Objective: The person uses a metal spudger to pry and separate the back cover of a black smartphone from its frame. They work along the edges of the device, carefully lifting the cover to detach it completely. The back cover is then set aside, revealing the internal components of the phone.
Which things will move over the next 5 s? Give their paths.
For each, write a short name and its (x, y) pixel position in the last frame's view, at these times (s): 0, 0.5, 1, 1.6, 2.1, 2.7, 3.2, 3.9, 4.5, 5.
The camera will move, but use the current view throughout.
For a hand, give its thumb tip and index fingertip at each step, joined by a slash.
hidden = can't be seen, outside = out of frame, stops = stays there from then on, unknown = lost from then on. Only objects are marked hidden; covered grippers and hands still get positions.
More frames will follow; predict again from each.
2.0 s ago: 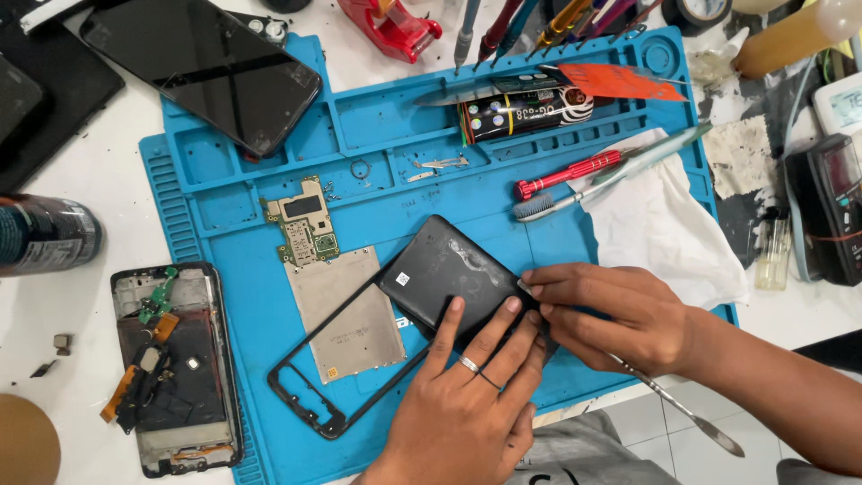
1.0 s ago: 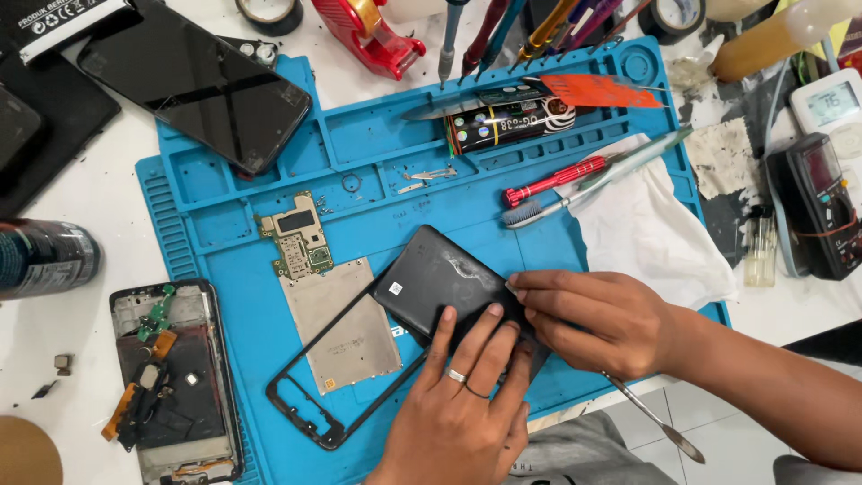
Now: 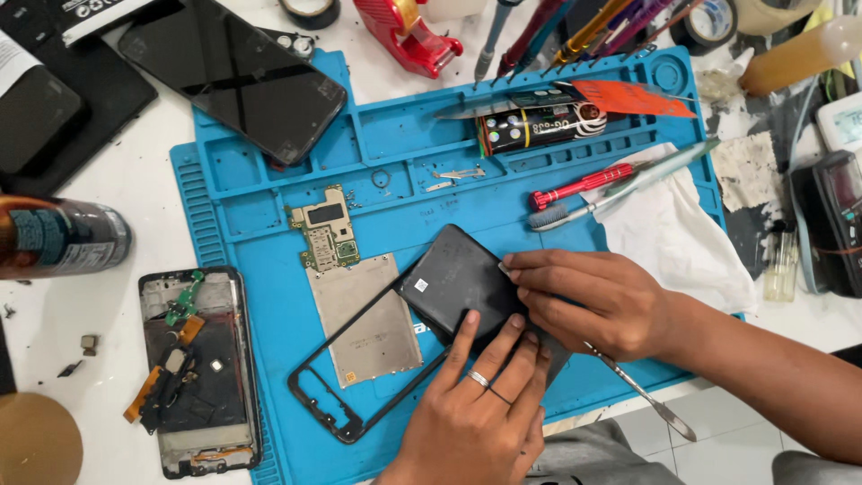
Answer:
black phone back cover: (482, 302) (486, 309) (487, 310) (487, 309) (488, 309) (487, 308) (492, 308) (520, 325) (547, 313) (586, 328)
metal spudger: (597, 352) (558, 322) (557, 316) (569, 319) (569, 310) (563, 310) (574, 299) (782, 360) (711, 433) (779, 434)
left hand: (535, 411)/(550, 355) (536, 406)/(548, 358) (532, 404)/(545, 358) (531, 401)/(547, 358) (532, 399)/(548, 357) (536, 398)/(548, 355) (539, 399)/(550, 356) (582, 424)/(551, 382) (560, 394)/(552, 367) (565, 374)/(557, 377)
right hand: (529, 305)/(541, 302) (498, 285)/(503, 277) (484, 277)/(493, 273) (489, 279)/(499, 275) (493, 272)/(497, 268) (489, 272)/(494, 268) (492, 262)/(493, 252) (699, 273)/(682, 268) (646, 383)/(625, 363) (719, 375)/(698, 371)

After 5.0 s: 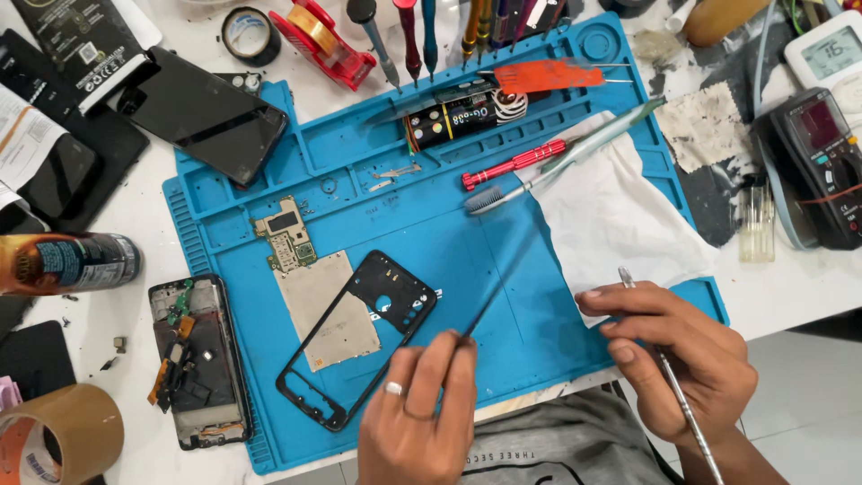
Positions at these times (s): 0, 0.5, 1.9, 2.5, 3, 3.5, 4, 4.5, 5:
black phone back cover: (490, 303) (512, 326) (482, 353) (484, 357) (483, 355) (468, 341) (457, 331) stops
metal spudger: (677, 393) (718, 380) (608, 384) (613, 383) (611, 377) (612, 387) (606, 381) stops
left hand: (468, 347)/(465, 350) (466, 361)/(467, 380) (466, 395)/(459, 352) (469, 397)/(462, 353) (471, 398)/(460, 353) (513, 364)/(519, 316) (505, 366)/(521, 321) (488, 372)/(518, 320) (485, 370)/(519, 321)
right hand: (617, 339)/(608, 338) (666, 328)/(651, 323) (559, 344)/(555, 326) (558, 342)/(555, 320) (557, 341)/(555, 318) (557, 347)/(555, 328) stops

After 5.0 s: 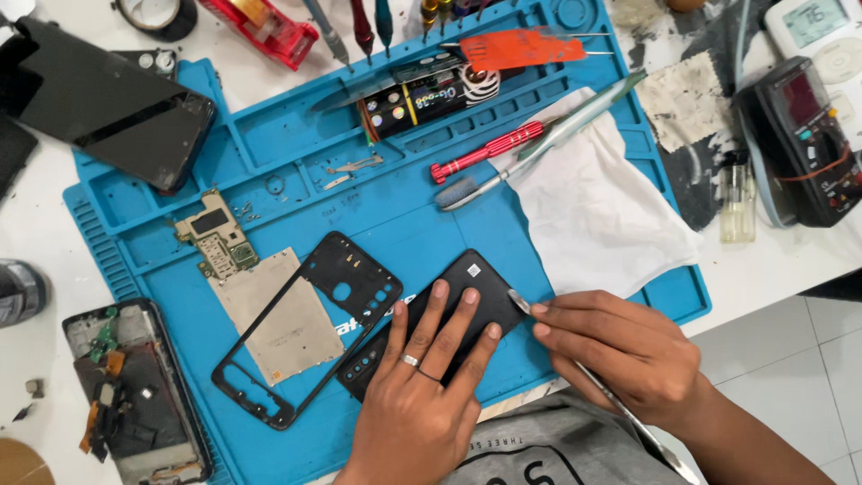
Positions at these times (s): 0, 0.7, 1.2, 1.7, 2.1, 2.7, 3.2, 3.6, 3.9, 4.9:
metal spudger: (603, 389) (589, 385) (597, 390) (589, 387) (591, 382) (579, 368) (557, 351) (563, 361) (563, 356) (545, 347)
right hand: (540, 355)/(538, 333) (531, 351)/(530, 329) (539, 357)/(537, 338) (532, 350)/(531, 330) (533, 347)/(533, 331) (524, 334)/(515, 313) (507, 322)/(500, 297) (512, 324)/(500, 302) (509, 322)/(498, 300) (501, 316)/(489, 291)

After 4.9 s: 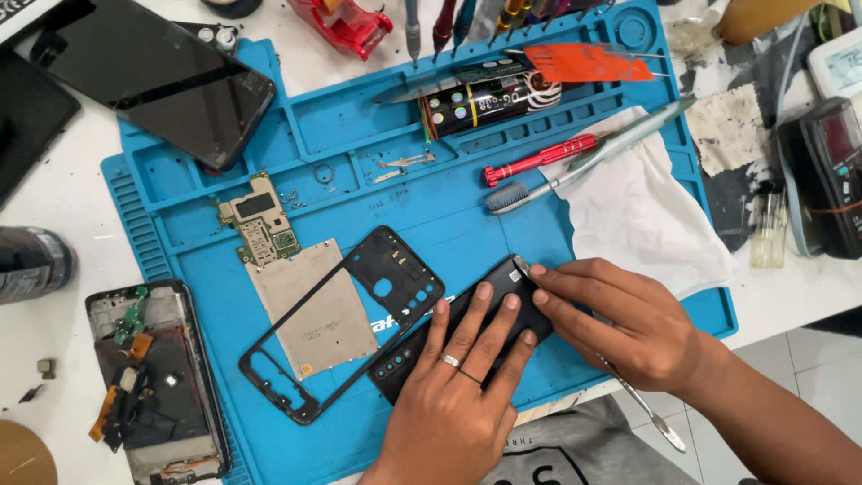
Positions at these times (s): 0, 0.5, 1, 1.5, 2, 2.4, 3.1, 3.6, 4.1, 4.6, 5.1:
right hand: (554, 321)/(541, 295) (550, 320)/(539, 296) (556, 325)/(548, 302) (564, 322)/(547, 297) (565, 322)/(541, 292) (557, 329)/(548, 302) (551, 314)/(533, 287) (557, 319)/(540, 296) (557, 317)/(540, 294) (565, 326)/(545, 299) (569, 328)/(547, 301)

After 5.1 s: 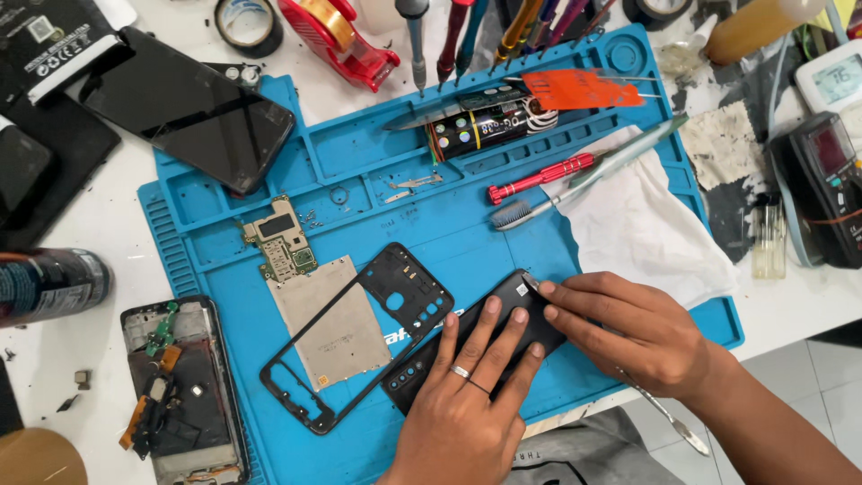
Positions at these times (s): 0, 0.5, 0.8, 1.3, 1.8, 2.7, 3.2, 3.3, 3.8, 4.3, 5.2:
black phone back cover: (475, 352) (477, 349) (480, 354) (481, 356) (502, 404) (513, 440) (513, 426) (511, 420) (522, 430) (505, 434) (493, 439)
metal spudger: (614, 365) (647, 355) (596, 332) (583, 341) (683, 382) (683, 396) (676, 362) (672, 365) (688, 367) (677, 388) (663, 390)
left hand: (510, 401)/(544, 348) (513, 399)/(546, 349) (517, 403)/(547, 357) (546, 379)/(529, 322) (562, 380)/(538, 340) (593, 407)/(562, 373) (580, 390)/(556, 366) (567, 385)/(544, 361) (589, 398)/(565, 377) (579, 408)/(554, 379) (568, 416)/(545, 388)
right hand: (573, 338)/(552, 312) (577, 301)/(576, 281) (541, 292)/(543, 283) (536, 287)/(533, 289) (594, 329)/(603, 334) (584, 344)/(574, 352) (586, 329)/(566, 334) (571, 337)/(563, 334) (590, 337)/(579, 344) (578, 340)/(571, 356) (579, 346)/(571, 352)

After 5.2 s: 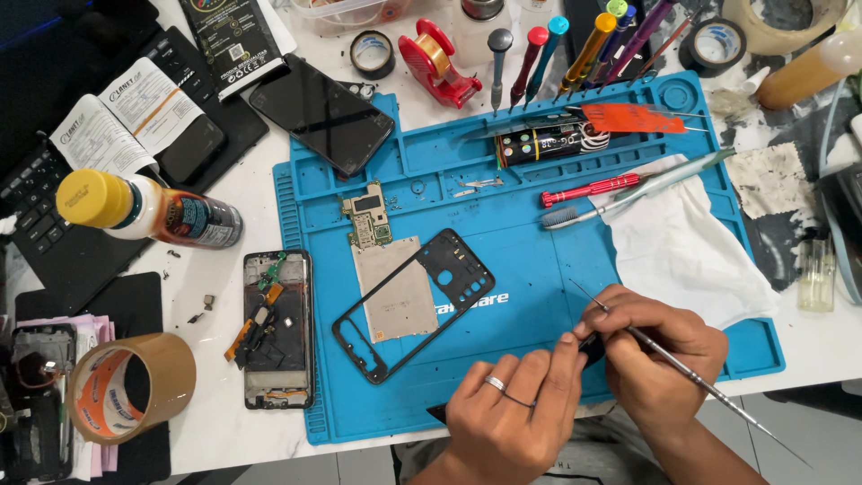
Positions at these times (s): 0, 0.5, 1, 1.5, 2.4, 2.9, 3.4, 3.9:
black phone back cover: (523, 383) (517, 383) (518, 386) (482, 404) (498, 390) stops
metal spudger: (680, 366) (681, 370) (682, 377) (631, 373) (645, 373) (660, 366) stops
left hand: (587, 357)/(571, 337) (573, 353)/(560, 335) (578, 360)/(563, 343) (523, 374)/(515, 360) (556, 365)/(540, 350) (554, 361)/(540, 346) stops
right hand: (608, 326)/(600, 325) (607, 330)/(599, 317) (617, 324)/(606, 325) (568, 323)/(565, 334) (587, 322)/(581, 331) (598, 324)/(596, 323) (589, 314)/(589, 322) (593, 320)/(593, 326)

